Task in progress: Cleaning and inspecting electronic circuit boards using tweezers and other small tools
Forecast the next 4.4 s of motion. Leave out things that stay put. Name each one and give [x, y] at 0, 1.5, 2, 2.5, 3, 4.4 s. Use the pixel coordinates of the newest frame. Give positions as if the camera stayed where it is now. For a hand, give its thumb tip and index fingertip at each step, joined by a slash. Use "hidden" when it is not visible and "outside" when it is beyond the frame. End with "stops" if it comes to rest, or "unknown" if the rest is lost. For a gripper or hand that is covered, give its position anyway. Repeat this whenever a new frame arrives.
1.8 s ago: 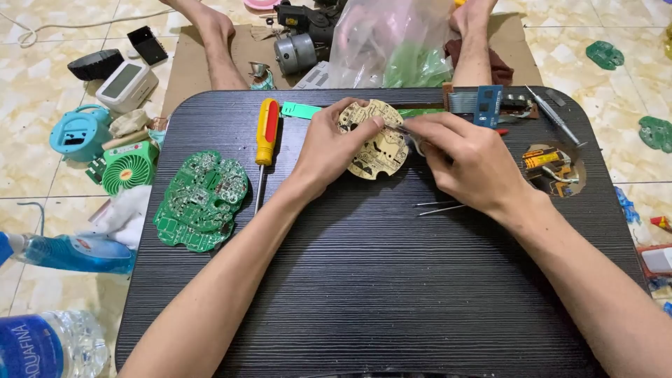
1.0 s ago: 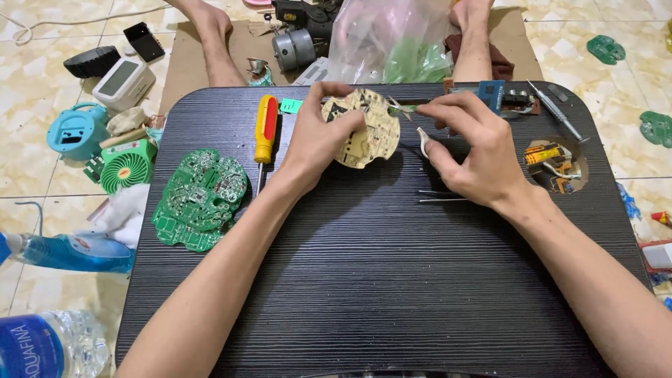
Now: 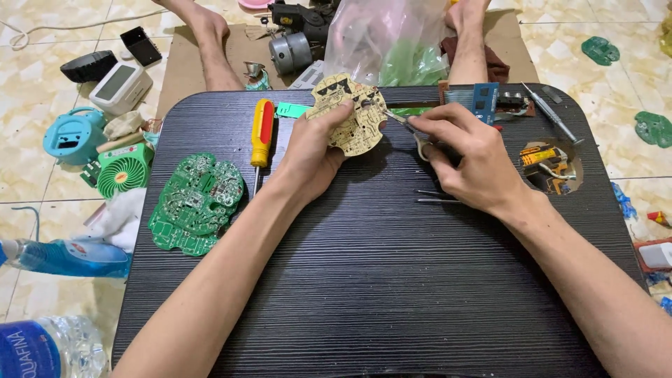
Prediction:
round beige circuit board: [348, 114] [346, 99] [346, 102] [348, 104] [339, 99] [338, 103]
left hand: [359, 94]/[352, 97] [352, 96]/[357, 100] [349, 100]/[354, 104] [353, 100]/[358, 106] [343, 95]/[351, 98] [340, 97]/[347, 108]
right hand: [429, 145]/[410, 122] [417, 156]/[406, 137] [420, 152]/[408, 140] [422, 148]/[407, 141] [417, 149]/[399, 127] [426, 139]/[404, 131]

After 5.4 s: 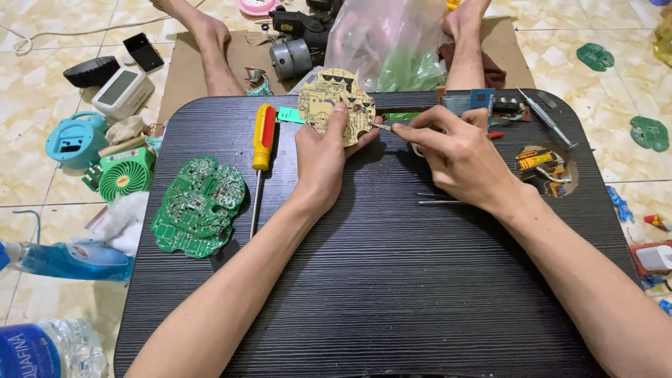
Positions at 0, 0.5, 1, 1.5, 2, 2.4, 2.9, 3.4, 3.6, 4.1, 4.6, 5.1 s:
round beige circuit board: [337, 107] [335, 105] [346, 107] [355, 100] [359, 101] [357, 103] [356, 106] [359, 105] [362, 104] [376, 105] [361, 101] [351, 111]
small white-handled scissors: [404, 134] [405, 149] [394, 163] [414, 152] [422, 138] [419, 138] [417, 140] [417, 137] [417, 141] [420, 153] [416, 144] [413, 140]
red-handled pliers: [495, 135] [495, 135] [486, 174] [425, 221] stops
metal tweezers: [443, 200] [443, 200] [443, 232] [444, 256] stops
left hand: [338, 107]/[344, 108] [341, 107]/[348, 110] [350, 104]/[359, 112] [360, 95]/[362, 99] [364, 99]/[366, 104] [364, 102]/[363, 104] [364, 102]/[362, 106] [366, 104]/[366, 107] [370, 102]/[362, 104] [390, 105]/[374, 107] [369, 92]/[360, 104] [373, 117]/[356, 111]
right hand: [420, 138]/[394, 131] [423, 163]/[399, 141] [402, 180]/[387, 143] [420, 170]/[409, 131] [434, 151]/[417, 125] [434, 148]/[412, 136] [429, 153]/[411, 134] [431, 142]/[408, 134] [427, 149]/[407, 135] [432, 155]/[406, 145] [427, 156]/[407, 136] [425, 158]/[407, 136]

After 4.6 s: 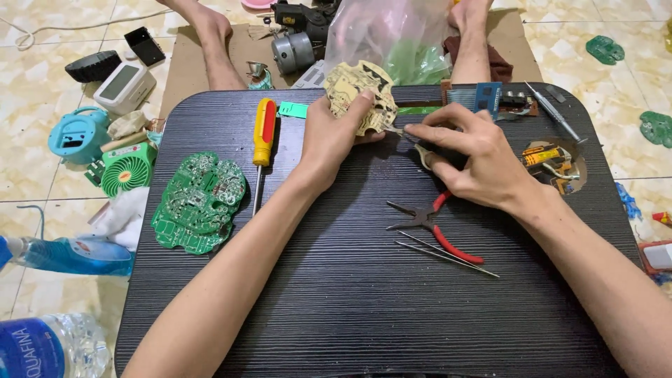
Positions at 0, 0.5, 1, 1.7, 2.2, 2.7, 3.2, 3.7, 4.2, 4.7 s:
round beige circuit board: [360, 99] [351, 109] [350, 113] [351, 108] [357, 100] stops
small white-handled scissors: [416, 142] [412, 139] [416, 133] stops
left hand: [368, 90]/[360, 101] [372, 114]/[355, 109] [369, 120]/[361, 102] [367, 114]/[367, 100] [365, 106]/[358, 107] stops
right hand: [427, 154]/[406, 134] [425, 156]/[407, 134] [431, 144]/[408, 132] [434, 140]/[410, 125] [431, 141]/[406, 129] [432, 141]/[405, 130] [430, 141]/[414, 119] [429, 140]/[409, 133] [424, 142]/[406, 128] [432, 136]/[406, 128]

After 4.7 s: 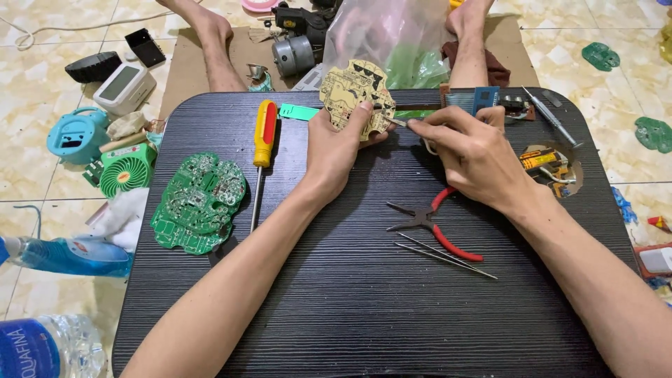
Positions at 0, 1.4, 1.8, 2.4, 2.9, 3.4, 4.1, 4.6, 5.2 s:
round beige circuit board: [357, 100] [356, 100] [352, 112] [351, 113] [349, 116] [351, 104] [357, 99] [361, 100] [352, 114]
small white-handled scissors: [418, 131] [413, 130] [405, 134] [403, 135] [405, 135] [409, 132] [414, 136] [413, 141] [405, 138]
left hand: [365, 103]/[362, 107] [369, 100]/[358, 106] [373, 115]/[368, 98] [371, 114]/[367, 96] [366, 113]/[364, 96] [358, 105]/[352, 113] [363, 100]/[353, 109] [373, 99]/[356, 104] [372, 118]/[362, 95]
right hand: [434, 136]/[408, 127] [424, 149]/[407, 130] [413, 153]/[403, 130] [413, 155]/[399, 132] [417, 146]/[400, 133] [419, 151]/[403, 131] [426, 152]/[408, 132] [424, 154]/[406, 132] [412, 155]/[398, 130]

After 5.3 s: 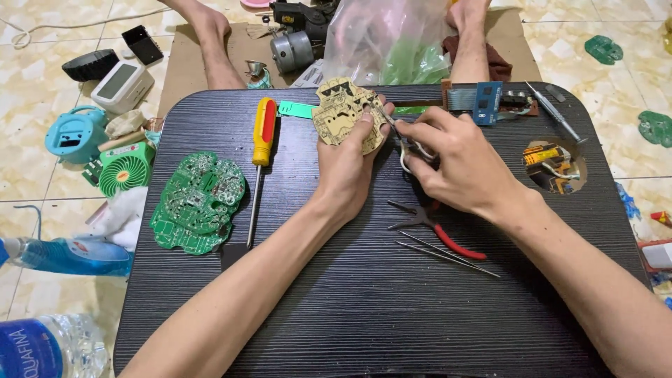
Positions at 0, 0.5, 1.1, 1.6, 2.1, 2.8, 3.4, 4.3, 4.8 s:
round beige circuit board: [351, 114] [349, 112] [346, 97] [350, 96] [352, 98] [350, 97] [348, 100] [347, 96] [347, 91]
small white-handled scissors: [402, 139] [400, 135] [410, 124] [409, 133] [410, 134] [403, 140] [409, 130] stops
left hand: [371, 118]/[361, 94] [368, 111]/[370, 88] [361, 100]/[352, 104] [367, 100]/[350, 98] [368, 96]/[355, 97] [364, 94]/[351, 95] [356, 98]/[349, 105] [362, 100]/[349, 103] [365, 95]/[354, 107]
right hand: [410, 155]/[396, 133] [410, 152]/[394, 125] [423, 141]/[403, 117] [426, 144]/[401, 128] [425, 145]/[404, 129] [413, 156]/[396, 131] [419, 145]/[404, 126] [420, 142]/[408, 116] [420, 146]/[400, 126]

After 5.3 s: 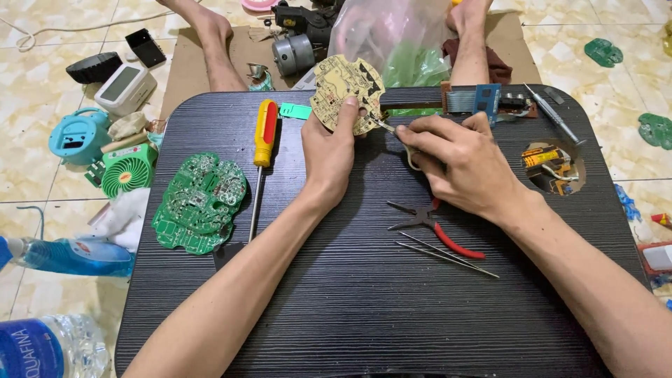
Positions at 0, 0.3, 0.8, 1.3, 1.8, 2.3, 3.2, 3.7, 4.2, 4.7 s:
left hand: [351, 98]/[351, 105] [347, 106]/[346, 113] [352, 99]/[351, 107] [349, 103]/[350, 112] [346, 101]/[346, 110] [356, 98]/[355, 109] [353, 95]/[349, 100] [362, 99]/[350, 100] [361, 90]/[356, 102] [364, 94]/[357, 104]
right hand: [415, 153]/[401, 142] [415, 148]/[400, 142] [408, 162]/[394, 134] [413, 149]/[395, 133] [404, 157]/[390, 122] [414, 154]/[399, 141] [416, 153]/[401, 122] [417, 152]/[401, 129] [423, 146]/[405, 140] [427, 153]/[408, 143]

